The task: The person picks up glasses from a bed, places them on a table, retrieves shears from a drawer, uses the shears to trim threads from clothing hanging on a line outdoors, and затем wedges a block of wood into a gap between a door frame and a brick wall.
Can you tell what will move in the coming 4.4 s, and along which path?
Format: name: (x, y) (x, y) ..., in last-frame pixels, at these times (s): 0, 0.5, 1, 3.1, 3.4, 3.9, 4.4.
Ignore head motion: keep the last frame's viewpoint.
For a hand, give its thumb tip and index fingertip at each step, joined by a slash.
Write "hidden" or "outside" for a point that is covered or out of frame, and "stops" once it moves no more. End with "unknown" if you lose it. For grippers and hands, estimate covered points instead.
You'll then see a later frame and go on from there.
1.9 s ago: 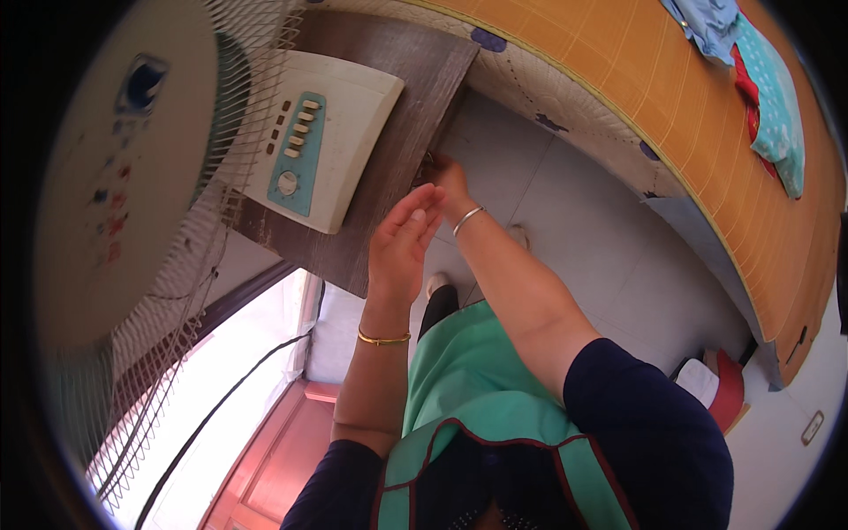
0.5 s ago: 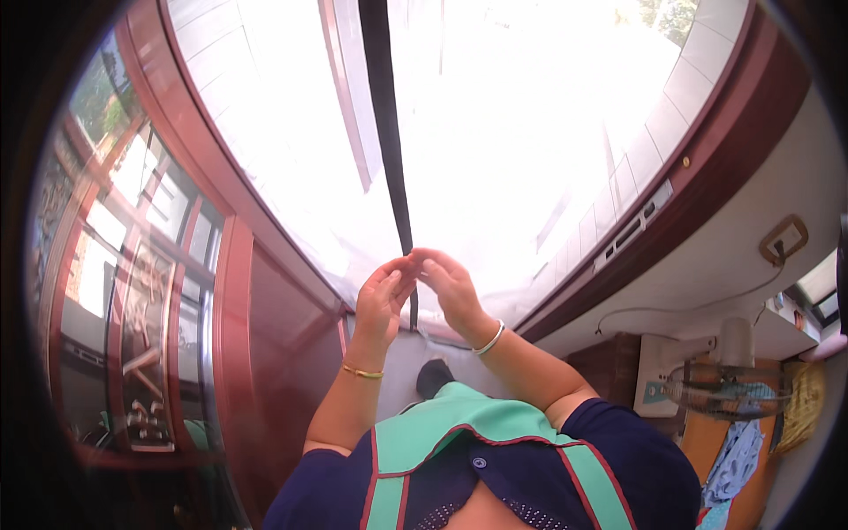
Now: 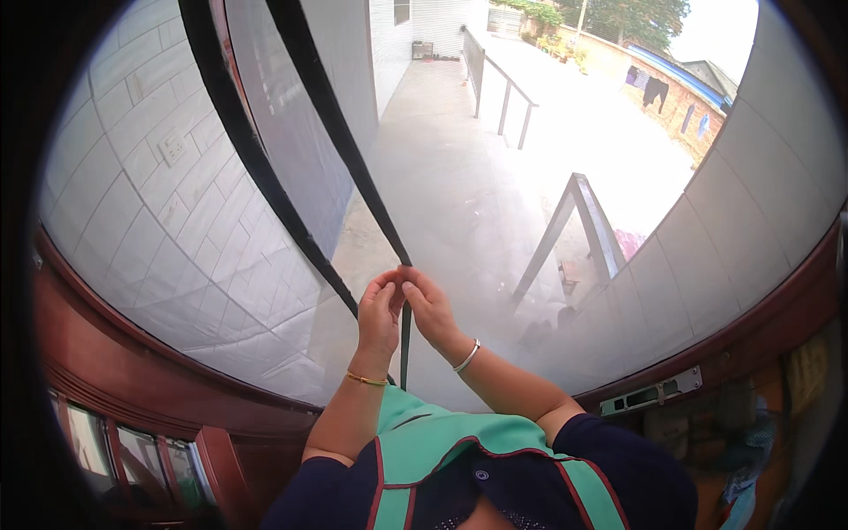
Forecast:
left hand: (389, 284)/(397, 272) (386, 135)/(391, 132) (402, 94)/(407, 93) (293, 67)/(291, 68) (262, 80)/(260, 81) (227, 93)/(227, 92) (196, 108)/(196, 107)
right hand: (408, 285)/(400, 270) (477, 127)/(482, 122) (414, 88)/(410, 86) (313, 46)/(311, 45) (282, 79)/(281, 82) (241, 88)/(238, 91) (208, 99)/(206, 102)

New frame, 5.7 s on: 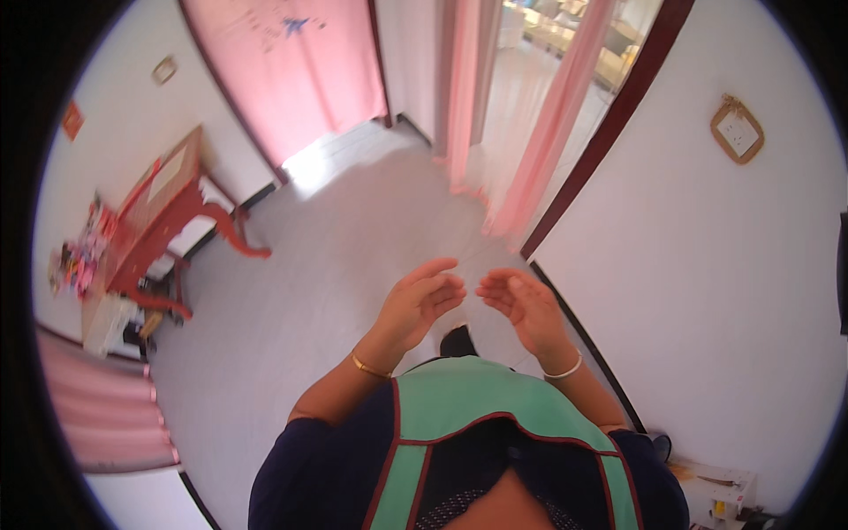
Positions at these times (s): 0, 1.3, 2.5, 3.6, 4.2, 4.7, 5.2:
sheer door curtain with tied pink drapes: (530, 113) (499, 24) hidden hidden (593, 112) stops
left hand: (436, 280)/(451, 266) (428, 44)/(432, 42) (133, 335)/(133, 331) (85, 361)/(87, 354) (102, 335)/(103, 332) (114, 316)/(115, 312) (122, 305)/(121, 301)
right hand: (516, 281)/(493, 276) (453, 36)/(445, 37) (122, 302)/(124, 313) (84, 344)/(86, 348) (107, 334)/(107, 335) (118, 307)/(118, 303) (123, 296)/(123, 293)

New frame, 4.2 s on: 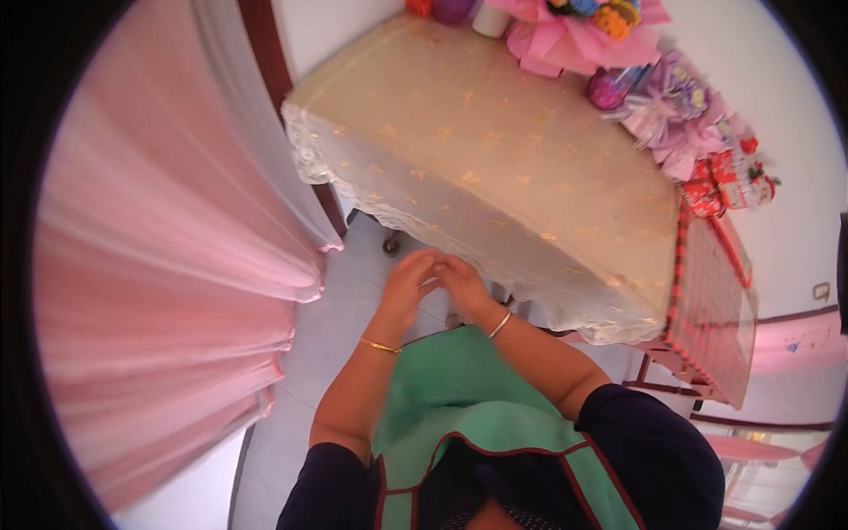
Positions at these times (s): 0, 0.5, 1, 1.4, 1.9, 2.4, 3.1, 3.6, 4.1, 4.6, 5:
dark blue milk gift box: hidden (444, 216) (447, 227) (443, 252) (437, 290) (430, 337) hidden (807, 346) (782, 341) (781, 332) (781, 327)
left hand: (427, 260)/(436, 253) (440, 199)/(444, 186) (455, 182)/(455, 171) (444, 210)/(443, 199) (432, 235)/(434, 229) (411, 345)/(410, 314) unknown
right hand: (438, 268)/(427, 261) (471, 199)/(474, 189) (486, 189)/(491, 183) (482, 193)/(483, 191) (474, 198)/(471, 199) (434, 335)/(431, 342) unknown

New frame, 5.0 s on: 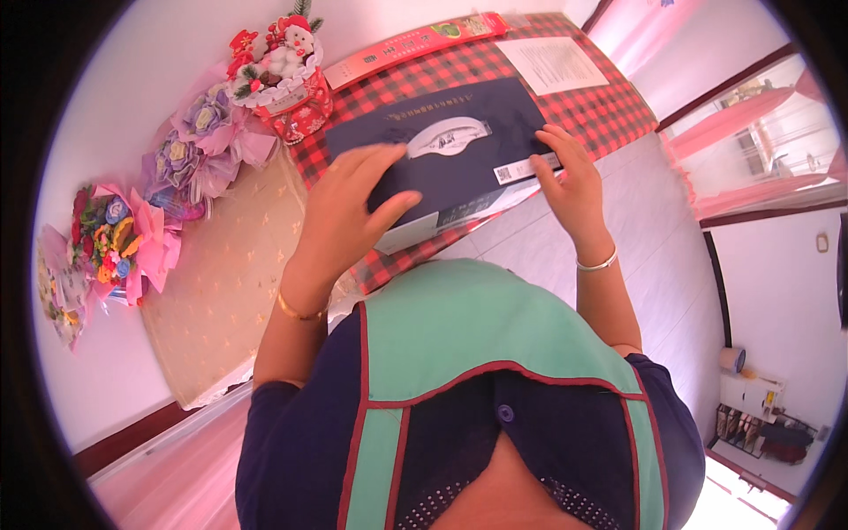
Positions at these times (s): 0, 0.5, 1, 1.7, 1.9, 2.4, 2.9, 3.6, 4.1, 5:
dark blue milk gift box: (440, 159) (414, 180) (224, 387) (104, 394) (112, 373) (116, 376) hidden hidden hidden hidden
sheer door curtain with tied pink drapes: (753, 143) (753, 143) (753, 143) (753, 143) (753, 143) (753, 143) (753, 143) (753, 143) (753, 143) (777, 158)
left hand: (404, 204)/(398, 159) (415, 184)/(423, 153) (254, 365)/(238, 351) (108, 353)/(101, 351) (108, 339)/(102, 339) (145, 310)/(140, 299) (570, 370)/(578, 365) (745, 254)/(747, 255) (754, 168)/(754, 168) (776, 150)/(778, 148)
right hand: (535, 162)/(541, 137) (445, 159)/(432, 145) (259, 326)/(237, 328) (120, 366)/(110, 364) (132, 364)/(122, 360) (187, 364)/(172, 353) (576, 401)/(591, 388) (746, 309)/(748, 306) (780, 211)/(780, 207) (783, 166)/(783, 165)

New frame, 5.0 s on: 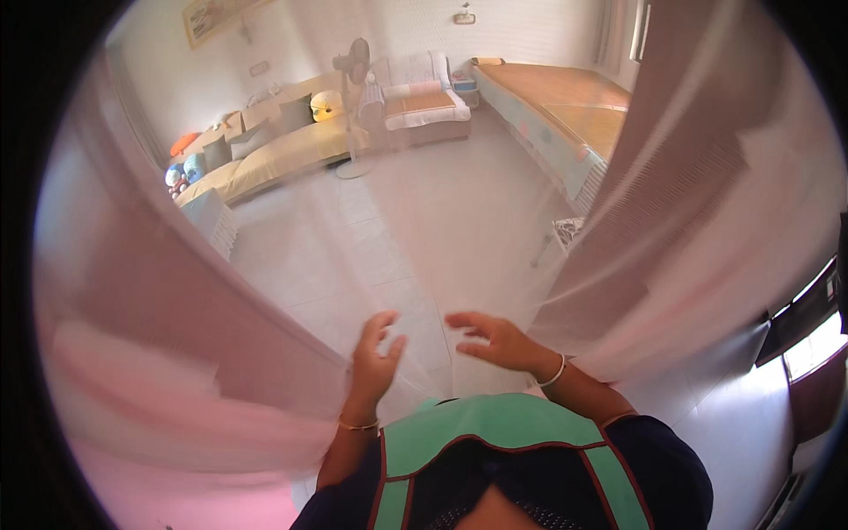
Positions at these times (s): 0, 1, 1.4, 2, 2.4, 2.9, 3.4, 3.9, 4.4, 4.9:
sheer door curtain with tied pink drapes: (424, 199) hidden hidden hidden (390, 187) stops
left hand: (400, 338)/(390, 315) (430, 105)/(431, 101) (425, 88)/(425, 89) (437, 70)/(439, 67) (417, 70)/(415, 69) (389, 70)/(387, 69) (376, 75)/(373, 74) (369, 76)/(366, 76) (362, 84)/(359, 83) (343, 102)/(339, 104)
right hand: (464, 346)/(457, 315) (486, 100)/(486, 97) (462, 83)/(461, 81) (462, 67)/(459, 66) (431, 63)/(429, 63) (402, 67)/(399, 67) (380, 67)/(377, 69) (375, 70)/(371, 73) (366, 79)/(365, 82) (340, 95)/(340, 97)

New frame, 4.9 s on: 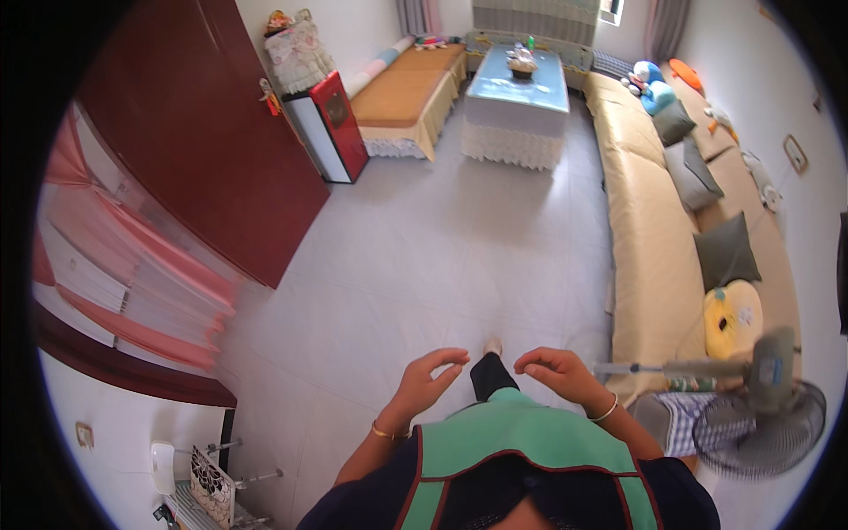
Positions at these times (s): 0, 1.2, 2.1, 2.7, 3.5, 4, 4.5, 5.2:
left hand: (459, 368)/(465, 354) (421, 92)/(426, 88) (486, 56)/(490, 55) (535, 59)/(542, 60) (485, 89)/(488, 91) (462, 182)/(459, 187) (314, 268)/(302, 273) (190, 298)/(180, 300)
right hand: (530, 369)/(520, 367) (457, 89)/(455, 90) (521, 52)/(522, 49) (536, 63)/(545, 66) (444, 99)/(450, 100) (379, 163)/(381, 172) (290, 213)/(285, 223) (179, 257)/(171, 267)

